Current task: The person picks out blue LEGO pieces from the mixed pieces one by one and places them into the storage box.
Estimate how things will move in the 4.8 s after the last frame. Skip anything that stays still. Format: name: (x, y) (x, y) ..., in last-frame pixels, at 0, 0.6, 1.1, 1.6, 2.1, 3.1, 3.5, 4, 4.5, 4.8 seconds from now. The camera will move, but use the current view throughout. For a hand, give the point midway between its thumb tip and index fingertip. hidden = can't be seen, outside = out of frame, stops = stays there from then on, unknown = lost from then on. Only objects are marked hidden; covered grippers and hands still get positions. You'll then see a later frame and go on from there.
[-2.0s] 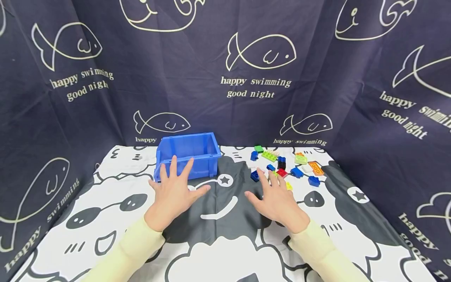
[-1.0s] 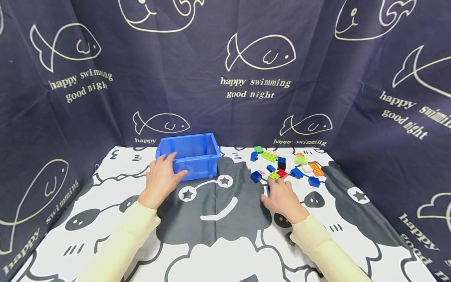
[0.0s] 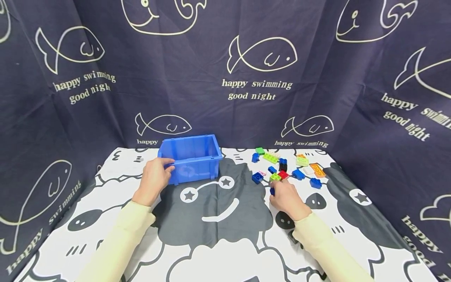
blue LEGO brick: (273, 191) (272, 187) (269, 175) (255, 159) (236, 143) (201, 138) (192, 144) hidden hidden hidden
right hand: (276, 194) (276, 190) (272, 176) (257, 158) (237, 143) (202, 138) (195, 145) stops

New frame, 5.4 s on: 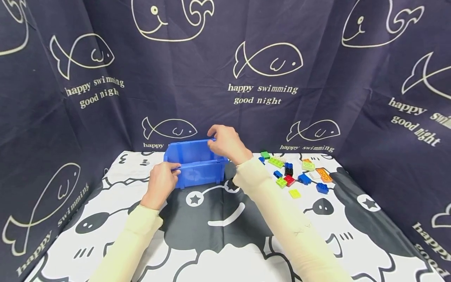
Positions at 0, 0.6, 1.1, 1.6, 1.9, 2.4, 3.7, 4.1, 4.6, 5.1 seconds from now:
blue LEGO brick: (263, 182) (263, 182) (263, 182) (263, 182) hidden hidden hidden hidden (257, 167) (255, 163)
right hand: (213, 139) (247, 148) (263, 166) (265, 175) (264, 179) (264, 181) (264, 180) (262, 177) (260, 170) (256, 166)

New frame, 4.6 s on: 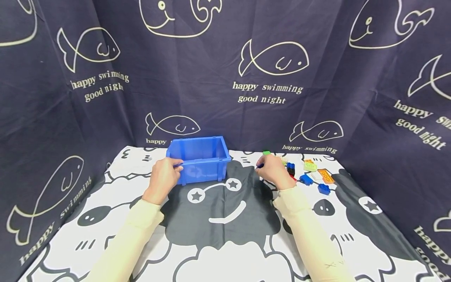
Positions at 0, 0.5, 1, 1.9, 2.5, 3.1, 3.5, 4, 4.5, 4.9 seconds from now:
blue LEGO brick: (260, 166) (259, 162) (254, 159) (237, 148) (222, 141) (209, 141) (202, 143) hidden hidden hidden
right hand: (262, 169) (259, 164) (255, 160) (237, 148) (222, 142) (209, 142) (204, 145) (202, 149) stops

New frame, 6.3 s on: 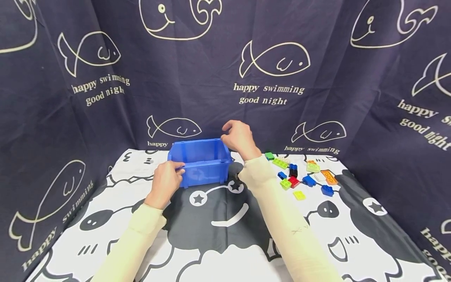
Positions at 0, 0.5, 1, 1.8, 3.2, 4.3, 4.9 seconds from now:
blue LEGO brick: (265, 163) (265, 163) (265, 163) hidden hidden (263, 149) (254, 143)
right hand: (228, 133) (252, 136) (262, 145) (265, 156) (267, 164) (264, 149) (256, 142)

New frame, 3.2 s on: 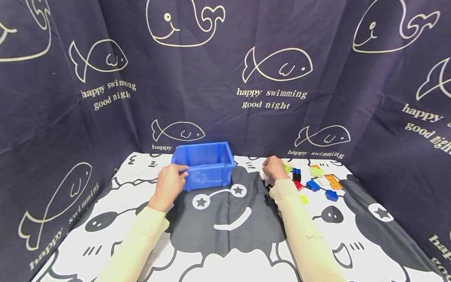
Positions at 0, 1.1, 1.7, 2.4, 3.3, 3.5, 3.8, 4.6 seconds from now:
blue LEGO brick: hidden (265, 153) (256, 146) (238, 146) (224, 150) (224, 152) hidden hidden
right hand: (270, 168) (267, 153) (259, 145) (240, 143) (225, 149) (224, 150) (225, 149) (246, 140)

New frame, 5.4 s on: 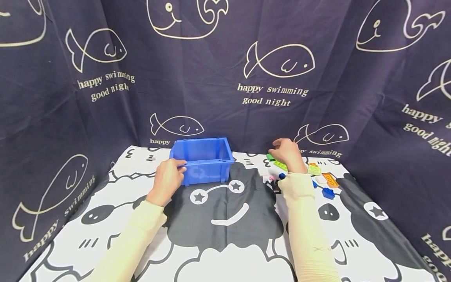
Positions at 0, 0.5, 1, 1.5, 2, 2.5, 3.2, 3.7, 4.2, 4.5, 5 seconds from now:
small blue LEGO brick: (282, 176) (282, 176) (282, 176) (282, 176) (280, 176) (280, 176) (278, 160) (276, 148) (276, 138) (276, 131) (271, 124)
right hand: (277, 148) (280, 162) (286, 169) (286, 170) (283, 173) (283, 174) (282, 164) (280, 149) (280, 136) (280, 130) (273, 123)

